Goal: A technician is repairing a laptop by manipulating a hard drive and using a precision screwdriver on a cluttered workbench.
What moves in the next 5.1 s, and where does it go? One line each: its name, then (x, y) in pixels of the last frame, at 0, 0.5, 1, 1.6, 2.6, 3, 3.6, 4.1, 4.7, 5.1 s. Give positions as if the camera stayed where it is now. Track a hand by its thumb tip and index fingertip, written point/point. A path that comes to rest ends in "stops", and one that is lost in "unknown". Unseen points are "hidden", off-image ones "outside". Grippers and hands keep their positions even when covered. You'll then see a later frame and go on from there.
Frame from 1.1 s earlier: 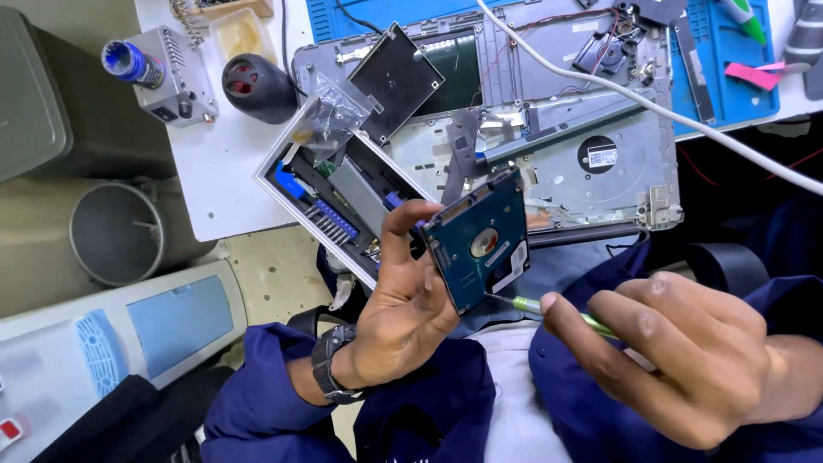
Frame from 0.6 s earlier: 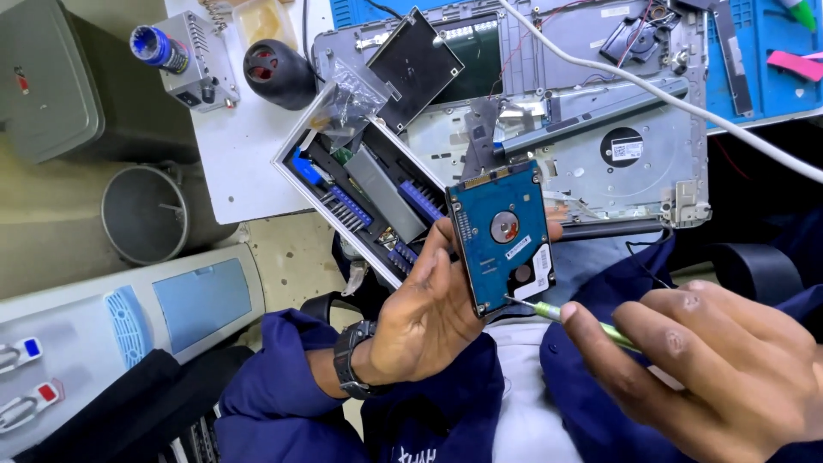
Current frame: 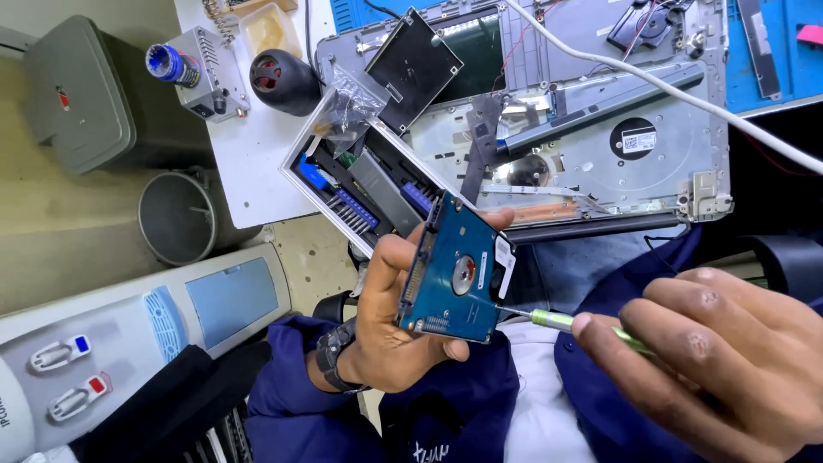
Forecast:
blue laptop hard drive: (459, 271) (458, 263) (459, 260) (476, 257) (423, 185) (421, 198) (435, 208) (457, 230) (448, 222) (449, 224)
green precision screwdriver: (585, 327) (576, 315) (577, 310) (564, 313) outside outside outside (579, 240) stops
left hand: (463, 347)/(434, 283) (459, 332)/(434, 277) (462, 330)/(453, 288) (471, 321)/(453, 289) (387, 209)/(413, 184) (394, 221)/(420, 189) (404, 224)/(430, 194) (430, 244)/(458, 220) (421, 237)/(458, 209) (413, 239)/(460, 208)
right hand: (608, 342)/(586, 321) (590, 345)/(578, 315) (603, 337)/(580, 307) (560, 325)/(578, 298) outside outside outside (549, 220)/(552, 211) (535, 225)/(539, 220) (539, 228)/(543, 216)

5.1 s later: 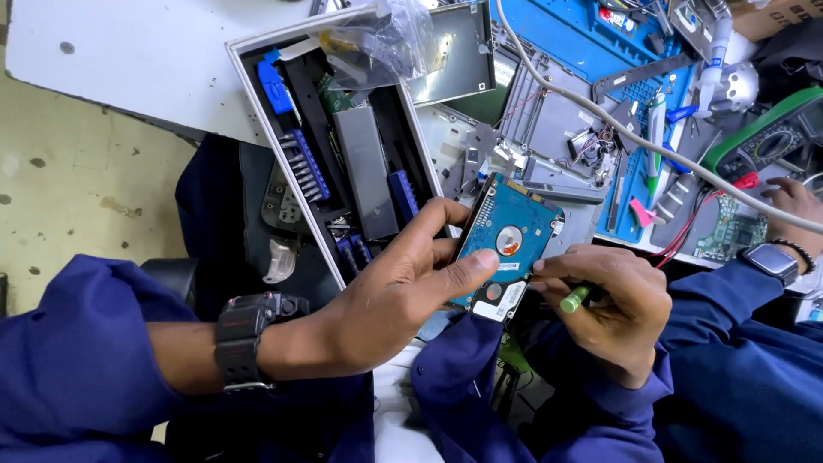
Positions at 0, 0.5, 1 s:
green precision screwdriver: (575, 298) (561, 308) (584, 303)
left hand: (489, 254)/(491, 231) (488, 259)/(493, 239) (494, 290)/(489, 239)
right hand: (541, 277)/(546, 267) (552, 301)/(530, 273) (568, 291)/(553, 265)

